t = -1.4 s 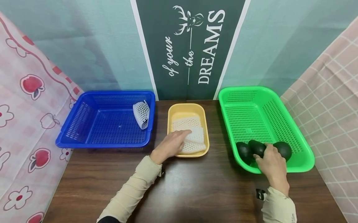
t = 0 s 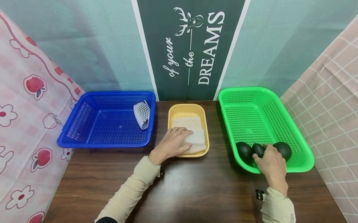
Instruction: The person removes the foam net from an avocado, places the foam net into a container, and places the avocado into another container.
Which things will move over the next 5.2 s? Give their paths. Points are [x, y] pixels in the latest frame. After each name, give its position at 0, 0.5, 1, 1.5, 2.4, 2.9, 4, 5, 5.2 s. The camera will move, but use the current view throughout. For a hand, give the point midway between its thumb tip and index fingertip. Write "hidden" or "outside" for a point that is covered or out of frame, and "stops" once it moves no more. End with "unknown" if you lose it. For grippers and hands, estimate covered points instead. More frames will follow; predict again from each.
dark avocado: [259, 150] [259, 149] [260, 149] [257, 148] [267, 154] stops
left hand: [196, 139] [193, 138] [189, 136] [186, 133] [176, 127] [168, 122] [158, 117] [149, 112] [149, 111]
right hand: [267, 151] [266, 148] [266, 145] [251, 143] [244, 143] stops

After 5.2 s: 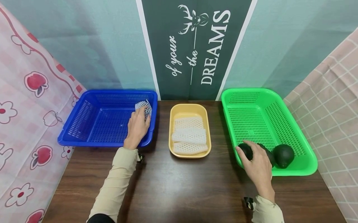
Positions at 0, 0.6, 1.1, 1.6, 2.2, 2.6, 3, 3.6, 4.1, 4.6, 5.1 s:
left hand: [151, 110] [149, 110] [148, 111] [146, 111] [147, 113] [145, 105] [147, 97] [145, 83] [144, 91] [145, 98] [146, 103]

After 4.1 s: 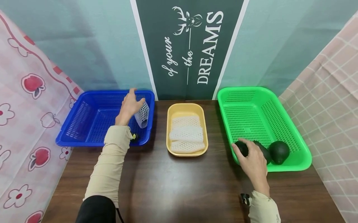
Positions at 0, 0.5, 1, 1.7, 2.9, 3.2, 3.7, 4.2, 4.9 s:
white foam net: [143, 115] [143, 115] [143, 115] [143, 114] [145, 114] [145, 115] [142, 113] [142, 107] [147, 105]
dark avocado: [144, 113] [144, 113] [144, 113] [143, 112] [145, 112] [146, 112] [143, 110] [142, 105] [148, 104]
left hand: [141, 92] [142, 98] [143, 104] [143, 105] [149, 109] [150, 111] [148, 110] [147, 104] [153, 104]

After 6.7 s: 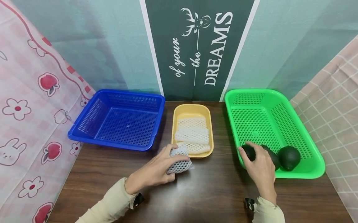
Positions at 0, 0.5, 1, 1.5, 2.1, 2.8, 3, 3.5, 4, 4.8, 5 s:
white foam net: [179, 160] [185, 177] [187, 180] [185, 180] [185, 178] [184, 177] [184, 176] [183, 174] [182, 174] [181, 173] [177, 168]
dark avocado: [179, 163] [185, 179] [187, 182] [184, 181] [185, 178] [189, 177] [189, 177] [190, 176] [191, 175] [196, 174] [198, 172]
left hand: [184, 169] [189, 186] [191, 186] [186, 181] [184, 179] [185, 177] [184, 176] [183, 175] [182, 175] [178, 170] [173, 166]
right hand: [248, 146] [248, 146] [248, 146] [248, 146] [247, 146] [247, 148] [245, 149] [210, 168] [193, 178] [196, 175] [201, 173]

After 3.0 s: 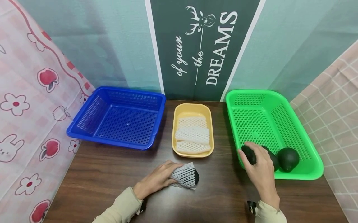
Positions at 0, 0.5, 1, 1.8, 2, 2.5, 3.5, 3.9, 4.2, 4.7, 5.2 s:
white foam net: [183, 175] [182, 174] [182, 174] [181, 173] [177, 167] [173, 153] [192, 119] [195, 114] [197, 118] [198, 123] [199, 122]
dark avocado: [189, 177] [190, 176] [191, 175] [196, 174] [198, 171] [213, 158] [250, 133] [250, 135] [248, 135] [244, 135] hidden
left hand: [184, 175] [182, 175] [182, 174] [178, 170] [173, 165] [169, 151] [186, 119] [189, 114] [194, 118] [199, 126] unknown
right hand: [246, 150] [210, 168] [194, 177] [196, 175] [201, 173] [221, 163] [259, 135] [259, 135] [255, 135] [252, 137] unknown

